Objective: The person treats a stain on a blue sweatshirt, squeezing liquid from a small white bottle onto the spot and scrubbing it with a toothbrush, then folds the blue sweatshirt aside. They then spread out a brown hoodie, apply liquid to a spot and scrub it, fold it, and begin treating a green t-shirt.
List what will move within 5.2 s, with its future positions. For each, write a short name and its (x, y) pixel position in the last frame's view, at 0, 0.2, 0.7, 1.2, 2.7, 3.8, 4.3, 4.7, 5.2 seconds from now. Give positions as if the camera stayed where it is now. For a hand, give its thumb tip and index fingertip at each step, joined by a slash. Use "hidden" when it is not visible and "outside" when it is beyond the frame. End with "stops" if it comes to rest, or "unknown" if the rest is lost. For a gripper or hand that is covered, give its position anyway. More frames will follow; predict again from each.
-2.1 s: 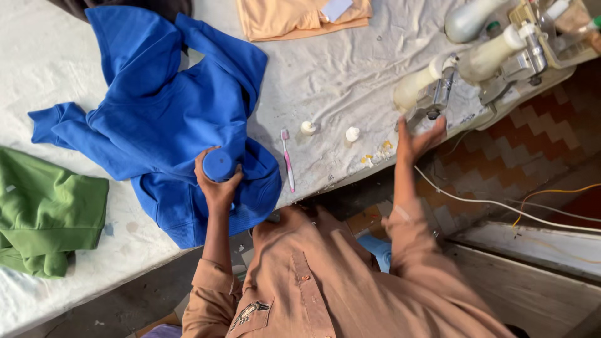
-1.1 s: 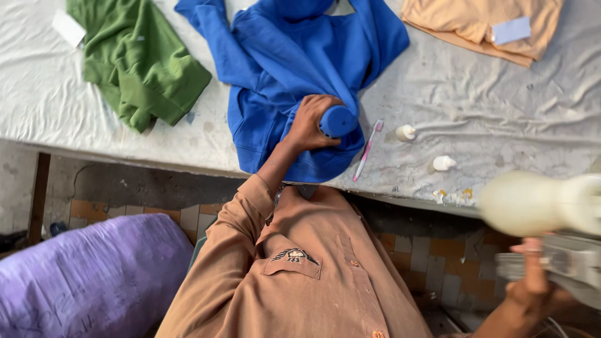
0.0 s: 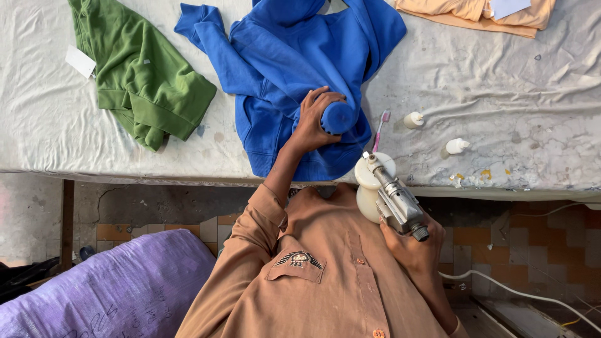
blue hooded sweatshirt: (302, 75) (298, 74) (292, 71) (286, 69) (281, 70) (270, 67) stops
metal spray gun with white tank: (389, 196) (388, 199) (388, 215) (378, 223) (366, 219) (510, 172) (515, 135) stops
left hand: (338, 139)/(344, 102) (334, 136)/(340, 100) (326, 131)/(330, 95) (317, 126)/(323, 91) (311, 125)/(316, 87) (327, 107)/(267, 96) (308, 108)/(263, 103) (312, 114)/(274, 103) (311, 116)/(267, 88)
right hand: (383, 219)/(394, 204) (380, 222)/(392, 208) (378, 241)/(391, 227) (369, 248)/(383, 234) (359, 245)/(369, 232) (485, 178)/(510, 182) (490, 146)/(513, 152) (488, 143)/(517, 148) (485, 164)/(529, 167)

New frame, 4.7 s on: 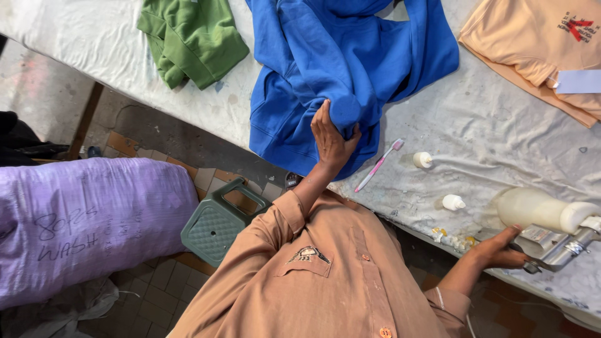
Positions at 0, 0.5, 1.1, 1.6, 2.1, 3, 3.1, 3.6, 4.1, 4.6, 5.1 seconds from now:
blue hooded sweatshirt: (329, 69) (332, 71) (335, 69) (336, 64) (334, 60) (346, 63) (344, 67) (342, 60) (344, 59) stops
metal spray gun with white tank: (549, 227) (549, 231) (551, 224) (551, 224) (551, 224) (551, 224) (551, 224) (554, 230) (512, 278) (372, 219) (373, 223)
small white squeeze bottle: (422, 161) (422, 161) (429, 156) (358, 105) (359, 98) (452, 141) stops
left hand: (356, 125)/(325, 102) (356, 132)/(326, 88) (364, 122)/(351, 91) (368, 122)/(360, 91) (370, 119)/(361, 88) (360, 123)/(355, 91) (360, 125)/(355, 93) (360, 128)/(360, 98) (352, 128)/(372, 99) stops
right hand: (515, 223)/(542, 240) (502, 242)/(544, 265) (421, 147)/(438, 144) (376, 110)/(373, 97) (377, 102)/(371, 91) (439, 141)/(477, 142) (449, 175)/(485, 185) (537, 218)/(559, 232) (484, 287)/(517, 283) (362, 231)/(384, 221) (362, 235)/(389, 221)

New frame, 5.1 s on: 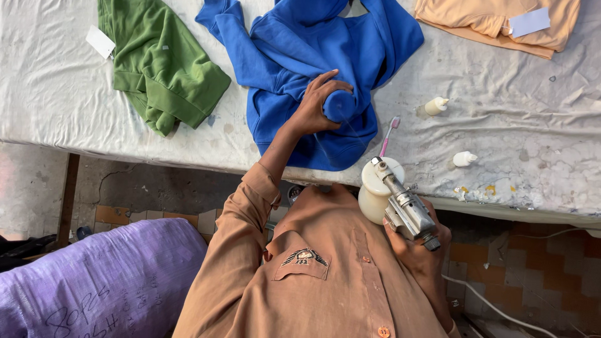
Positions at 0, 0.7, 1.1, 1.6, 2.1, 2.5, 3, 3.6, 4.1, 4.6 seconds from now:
blue hooded sweatshirt: (315, 64) (315, 68) (315, 68) (314, 69) (314, 69) (315, 69) (311, 70) (307, 69) (306, 69) (320, 79)
metal spray gun with white tank: (396, 200) (398, 204) (400, 207) (399, 214) (400, 217) (403, 218) (513, 204) (545, 163) (544, 165) (526, 154)
left hand: (338, 126)/(350, 93) (337, 125)/(348, 93) (337, 124)/(348, 92) (337, 124)/(347, 92) (337, 123)/(347, 91) (337, 122)/(347, 90) (340, 123)/(335, 87) (290, 101)/(298, 97) (328, 102)/(330, 102) (348, 104)/(343, 109)
right hand: (388, 217)/(407, 196) (388, 221)/(407, 203) (389, 227)/(407, 209) (389, 229)/(407, 211) (389, 232)/(408, 212) (393, 234)/(410, 217) (487, 206)/(515, 209) (524, 165)/(551, 180) (522, 183)/(555, 199) (323, 143)/(365, 110)

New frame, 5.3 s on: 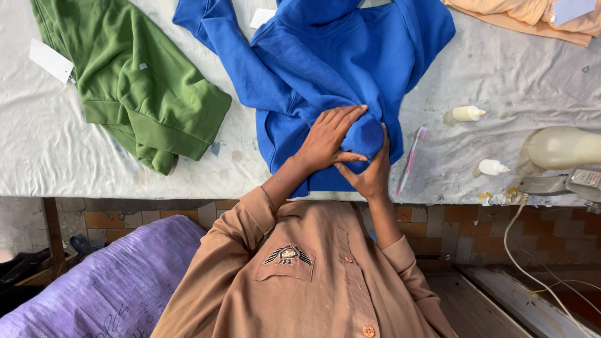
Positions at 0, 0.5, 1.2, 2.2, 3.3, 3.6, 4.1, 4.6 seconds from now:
blue hooded sweatshirt: (329, 83) (331, 85) (328, 76) (327, 82) (326, 82) (326, 78) (319, 72) (312, 74)
metal spray gun with white tank: (566, 164) (566, 164) (566, 164) (566, 164) (566, 164) (566, 164) (566, 164) (561, 151)
small white squeeze bottle: (466, 114) (466, 114) (466, 114) (389, 131) (421, 128) (463, 114) (446, 115) (446, 115)
left hand: (366, 164)/(364, 104) (372, 167)/(362, 104) (375, 147)/(366, 114) (378, 150)/(369, 113) (378, 150)/(369, 114) (375, 147)/(366, 114) (359, 142)/(351, 106) (349, 137)/(340, 101)
right hand: (337, 164)/(383, 127) (359, 181)/(401, 126) (453, 111)/(491, 115) (396, 124)/(392, 124) (413, 125)/(433, 120) (451, 107)/(474, 107) (490, 173)/(523, 185) (539, 151)/(571, 151)

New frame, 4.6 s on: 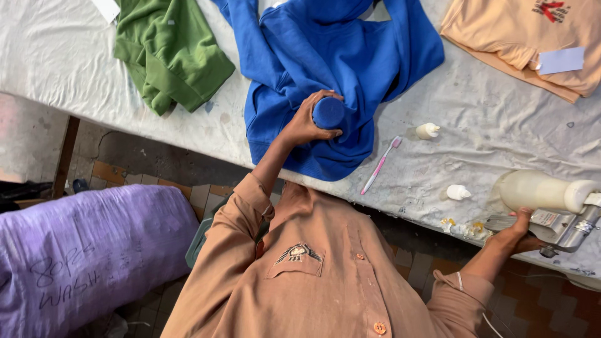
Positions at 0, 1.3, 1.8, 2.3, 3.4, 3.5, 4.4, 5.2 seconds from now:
metal spray gun with white tank: (549, 208) (386, 210) (391, 216) (392, 221) (421, 230) (452, 228) (526, 208) (530, 205)
left hand: (339, 136)/(340, 102) (340, 136)/(356, 106) (339, 136)/(355, 104) (339, 134)/(354, 103) (339, 135)/(353, 103) (341, 134)/(351, 98) (335, 140)/(329, 92) (327, 99)/(330, 101)
right hand: (528, 205)/(562, 214) (377, 235)/(394, 218) (380, 240)/(394, 224) (381, 242)/(397, 223) (402, 243)/(420, 237) (432, 238)/(456, 237) (517, 207)/(529, 219) (362, 136)/(365, 116)

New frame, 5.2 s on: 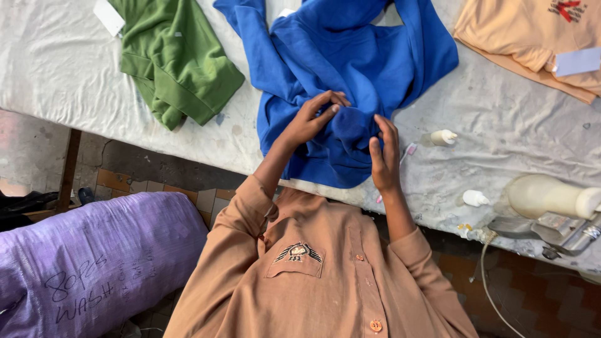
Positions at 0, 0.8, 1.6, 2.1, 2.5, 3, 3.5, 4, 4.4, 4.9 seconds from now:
blue hooded sweatshirt: (336, 77) (337, 78) (333, 82) (335, 78) (337, 82) (342, 89) (341, 84) (337, 77) (342, 81) (343, 82)
small white squeeze bottle: (441, 138) (441, 138) (441, 138) (441, 138) (441, 138) (441, 138) (441, 138) (449, 139) (409, 135) (377, 129)
left hand: (340, 107)/(342, 108) (354, 152)/(342, 152) (344, 115)/(368, 104) (340, 114)/(356, 103) (357, 165)/(359, 114) (356, 163)/(357, 114) (375, 154)/(375, 120) (368, 157)/(364, 110) (370, 155)/(364, 117) (371, 156)/(366, 116)
right hand: (375, 142)/(377, 122) (383, 127)/(377, 129) (400, 132)/(372, 110) (399, 161)/(394, 137) (335, 191)/(347, 169) (334, 185)/(337, 173) (409, 190)/(411, 186) (440, 136)/(466, 134) (406, 144)/(425, 139) (383, 137)/(379, 129)

